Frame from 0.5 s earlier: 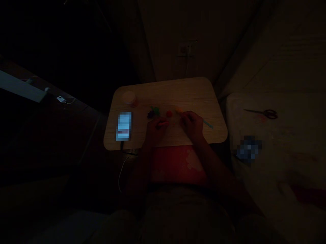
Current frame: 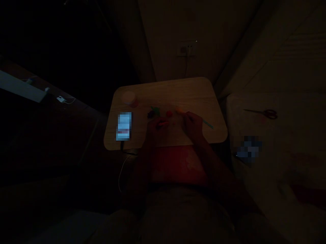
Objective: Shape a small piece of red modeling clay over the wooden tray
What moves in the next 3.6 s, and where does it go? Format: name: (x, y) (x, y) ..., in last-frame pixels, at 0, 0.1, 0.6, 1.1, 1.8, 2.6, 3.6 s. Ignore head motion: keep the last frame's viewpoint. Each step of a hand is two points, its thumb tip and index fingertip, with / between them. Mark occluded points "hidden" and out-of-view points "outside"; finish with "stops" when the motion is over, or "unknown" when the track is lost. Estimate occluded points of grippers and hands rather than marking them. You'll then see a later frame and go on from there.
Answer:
right hand: (182, 112)/(185, 122) (184, 112)/(186, 122) (183, 113)/(178, 115) (180, 116)/(180, 118) (183, 112)/(183, 118) (182, 112)/(184, 122) (179, 117)/(178, 116)

